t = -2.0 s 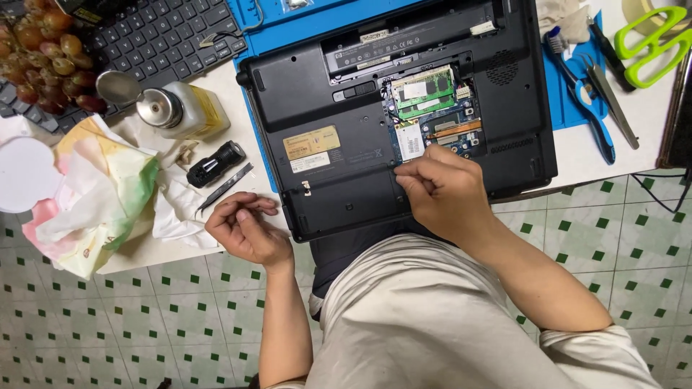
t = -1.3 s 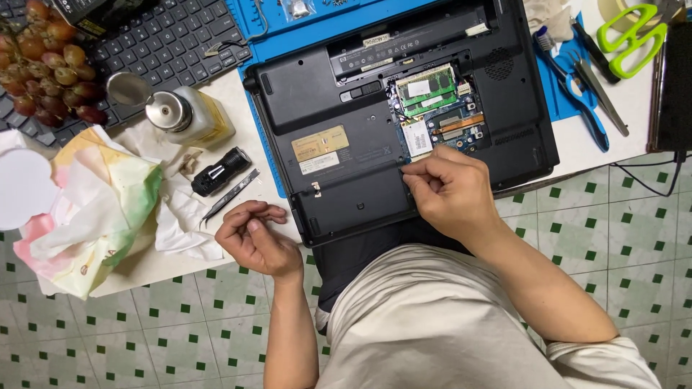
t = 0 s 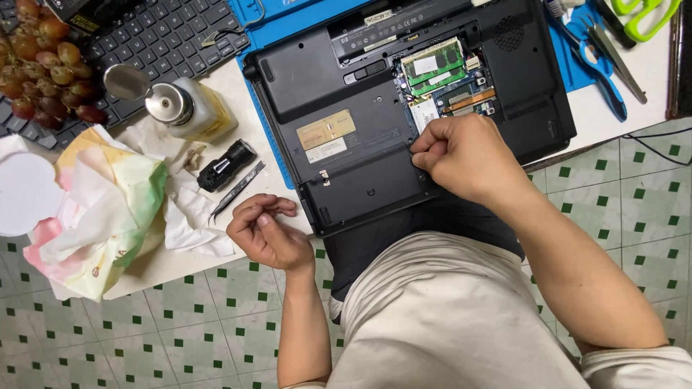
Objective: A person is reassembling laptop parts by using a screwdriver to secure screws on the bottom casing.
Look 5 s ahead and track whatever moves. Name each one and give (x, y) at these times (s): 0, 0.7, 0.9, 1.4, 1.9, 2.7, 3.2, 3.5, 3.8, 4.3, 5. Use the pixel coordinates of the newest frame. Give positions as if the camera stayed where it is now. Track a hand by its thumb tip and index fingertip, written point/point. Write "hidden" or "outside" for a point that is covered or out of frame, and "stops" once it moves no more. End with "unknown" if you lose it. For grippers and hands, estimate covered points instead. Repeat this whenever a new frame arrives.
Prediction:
small metal scalpel blade: hidden hidden hidden hidden hidden (431, 156) (432, 208) (435, 217) (448, 207) (420, 224) (385, 220)
left hand: (258, 216)/(259, 214) (258, 214)/(261, 213) (258, 213)/(261, 212) (263, 208)/(265, 209) (264, 206)/(267, 208) (265, 204)/(268, 204) (266, 206)/(266, 205) (273, 218)/(264, 216) (326, 249)/(305, 245) (344, 237)/(309, 240) (346, 230)/(309, 234)
right hand: (420, 160)/(418, 155) (419, 158)/(414, 161) (418, 160)/(415, 164) (416, 159)/(417, 160) (418, 157)/(418, 157) (439, 166)/(436, 156) (442, 210)/(442, 211) (448, 219)/(444, 218) (453, 211)/(450, 215) (431, 226)/(429, 224) (405, 229)/(397, 224)

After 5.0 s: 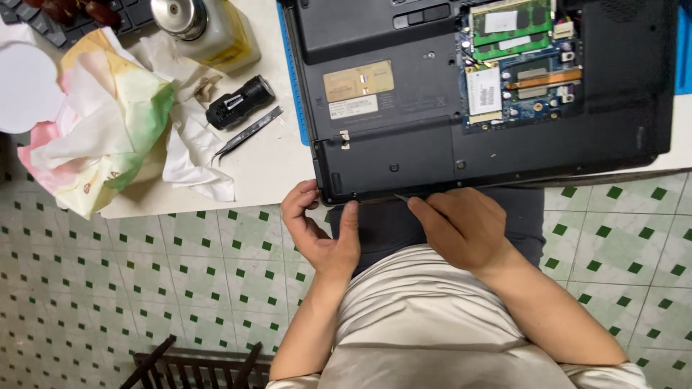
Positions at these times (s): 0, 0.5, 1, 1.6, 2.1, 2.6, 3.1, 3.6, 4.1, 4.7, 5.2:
small metal scalpel blade: (402, 198) (400, 199) (400, 198) (400, 196) (404, 198) (405, 199) (448, 181) (491, 162) (516, 137) (524, 127) (513, 136)
left hand: (355, 198)/(313, 193) (354, 193)/(312, 184) (357, 192)/(318, 183) (353, 190)/(315, 184) (350, 191)/(314, 186) (349, 192)/(313, 185) (316, 217)/(307, 214) (292, 216)/(286, 205) (276, 209)/(265, 213) (273, 205)/(260, 208) (276, 201)/(266, 203)
right hand: (423, 212)/(415, 205) (417, 203)/(411, 204) (421, 191)/(413, 198) (412, 191)/(410, 197) (411, 199)/(410, 201) (416, 200)/(413, 201) (448, 193)/(444, 196) (516, 151)/(513, 155) (526, 131)/(528, 130) (524, 120)/(531, 116) (523, 130)/(524, 130)

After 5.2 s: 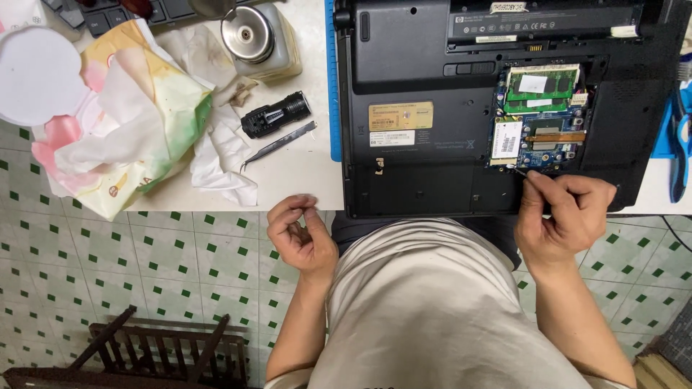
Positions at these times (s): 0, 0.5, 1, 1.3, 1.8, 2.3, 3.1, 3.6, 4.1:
small metal scalpel blade: (519, 172) (515, 171) (509, 173) (513, 175) (518, 182) (524, 187) stops
left hand: (305, 211)/(299, 215) (352, 248)/(374, 236) (365, 243)/(385, 219) (364, 239)/(388, 224) (310, 210)/(317, 200) (282, 186)/(274, 179) (306, 171)/(308, 169) (306, 171)/(314, 170) (304, 177)/(311, 176)
right hand: (533, 174)/(535, 175) (531, 174)/(530, 174) (533, 175)/(527, 176) (538, 181)/(534, 177) (570, 188)/(559, 185) outside unknown

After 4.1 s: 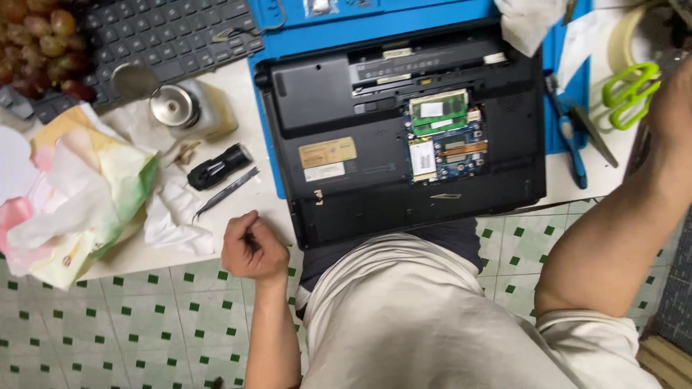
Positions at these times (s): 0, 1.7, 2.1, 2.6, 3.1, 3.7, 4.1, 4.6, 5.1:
black precision screwdriver: hidden hidden (357, 252) (346, 263) (329, 261) (339, 258) (336, 273) (338, 272) (350, 269)
right hand: (671, 45)/(653, 16) (543, 182)/(533, 157) (350, 266)/(369, 255) (331, 271)/(328, 261) (326, 263)/(311, 253) (324, 257)/(325, 252) (314, 273)/(302, 265) (318, 274)/(304, 268) (330, 274)/(318, 258)

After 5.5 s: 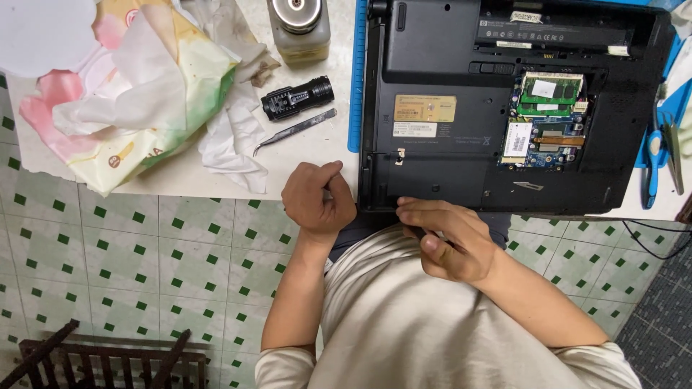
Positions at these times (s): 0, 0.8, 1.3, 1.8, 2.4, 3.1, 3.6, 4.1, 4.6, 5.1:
black precision screwdriver: (435, 233) (430, 236) (428, 232) (416, 224) (427, 225) (482, 229) (622, 194) (592, 220) (615, 217) (646, 202)
left hand: (326, 169)/(341, 162) (327, 171)/(342, 162) (326, 170)/(341, 161) (326, 168)/(342, 161) (327, 168)/(344, 160) (336, 166)/(351, 161) (341, 170)/(343, 162) (337, 172)/(338, 168) (342, 170)/(341, 164) (346, 168)/(344, 161)
right hand: (425, 231)/(404, 217) (419, 238)/(405, 221) (405, 224)/(416, 218) (410, 230)/(418, 222) (415, 220)/(435, 215) (460, 221)/(504, 217) (655, 204)/(649, 196) (602, 215)/(602, 213) (637, 210)/(625, 203) (668, 193)/(653, 183)

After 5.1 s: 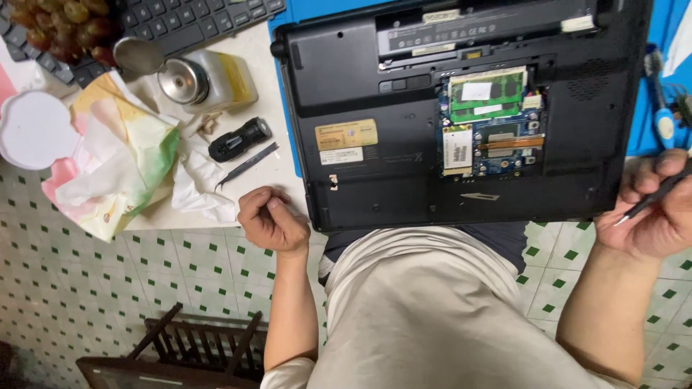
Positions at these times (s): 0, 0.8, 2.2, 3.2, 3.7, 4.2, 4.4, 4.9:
black precision screwdriver: (654, 197) (671, 185) outside (684, 180) (674, 184) (679, 181) (680, 180) (685, 180)
right hand: (683, 185)/(664, 172) (687, 183)/outside outside outside outside outside stops

